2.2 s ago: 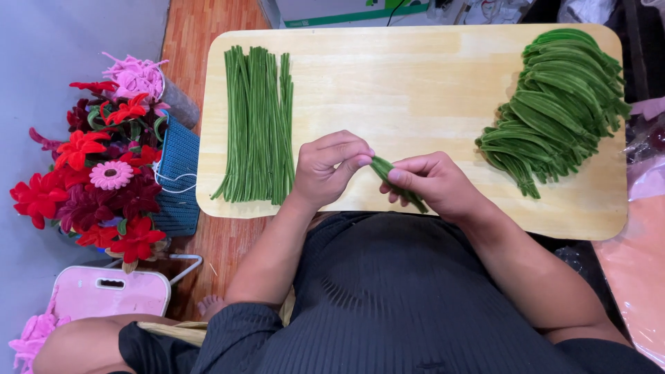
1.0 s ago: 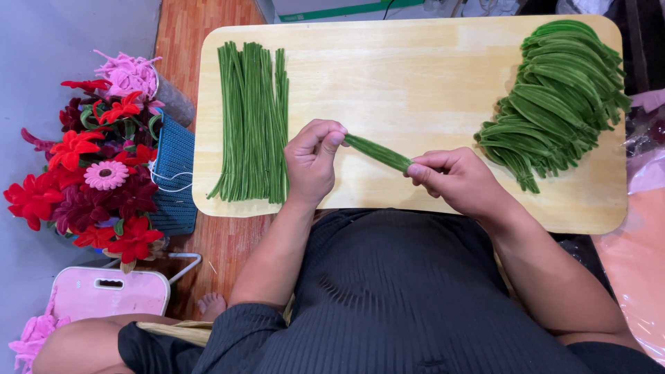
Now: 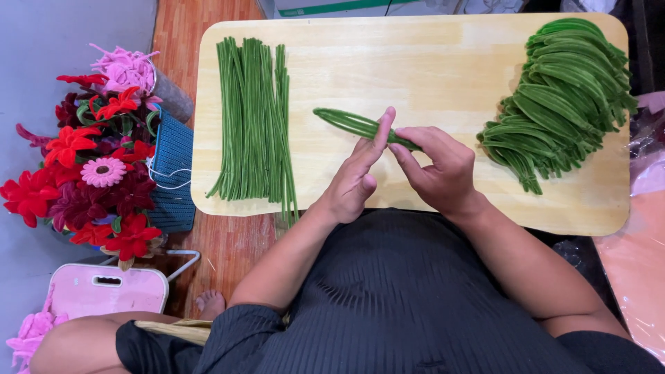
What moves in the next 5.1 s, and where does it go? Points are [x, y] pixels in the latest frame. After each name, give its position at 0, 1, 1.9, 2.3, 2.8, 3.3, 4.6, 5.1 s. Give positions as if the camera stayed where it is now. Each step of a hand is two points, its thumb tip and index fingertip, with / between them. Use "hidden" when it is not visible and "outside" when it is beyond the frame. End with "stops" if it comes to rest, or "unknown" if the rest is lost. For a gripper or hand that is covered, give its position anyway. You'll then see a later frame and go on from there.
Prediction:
green pipe-cleaner leaf: [364, 127] [381, 152] [393, 145] [406, 155] [386, 131] [369, 109] [379, 141] [381, 155]
left hand: [369, 186]/[392, 116] [384, 147]/[382, 155] [376, 143]/[364, 160] [396, 155]/[383, 168] [384, 126]/[373, 133] [367, 108]/[371, 124] [378, 142]/[371, 157] [378, 159]/[369, 172]
right hand: [394, 143]/[395, 130] [389, 149]/[390, 150] [416, 138]/[421, 140] [402, 126]/[407, 129] [387, 124]/[394, 122] [381, 114]/[386, 114] [389, 135]/[391, 135] [389, 153]/[384, 147]

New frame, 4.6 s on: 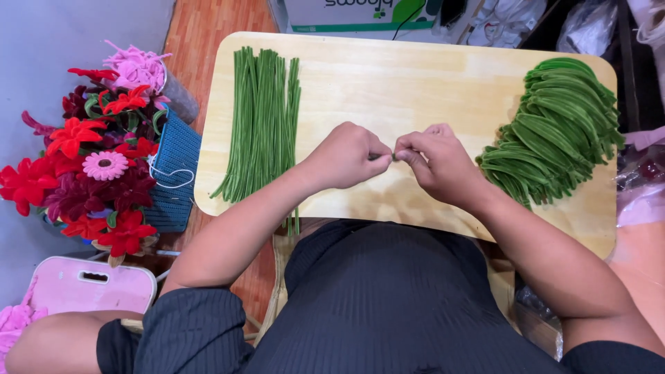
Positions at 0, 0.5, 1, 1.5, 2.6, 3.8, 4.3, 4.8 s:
green pipe-cleaner leaf: [387, 157] [387, 170] [387, 126] [387, 114] [389, 144] [380, 149] stops
left hand: [386, 158]/[378, 171] [384, 174]/[375, 185] [416, 160]/[414, 138] [414, 138]/[426, 137] [374, 158]/[376, 106] [383, 157]/[384, 146] [383, 155]/[382, 154] [374, 146]/[381, 147]
right hand: [397, 152]/[399, 152] [395, 169]/[390, 163] [410, 150]/[407, 149] [404, 151]/[398, 175] [413, 163]/[408, 179] [407, 167]/[398, 172] [410, 164]/[401, 168] [405, 170]/[396, 173]

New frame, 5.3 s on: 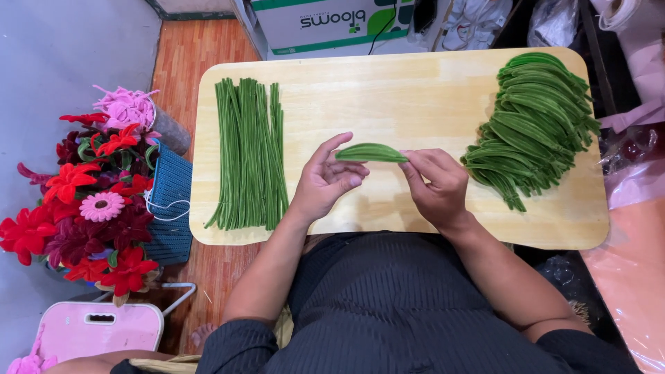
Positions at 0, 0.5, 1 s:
green pipe-cleaner leaf: [372, 153] [371, 162] [374, 168]
left hand: [361, 182]/[349, 137] [347, 171]/[343, 153] [346, 172]/[345, 165]

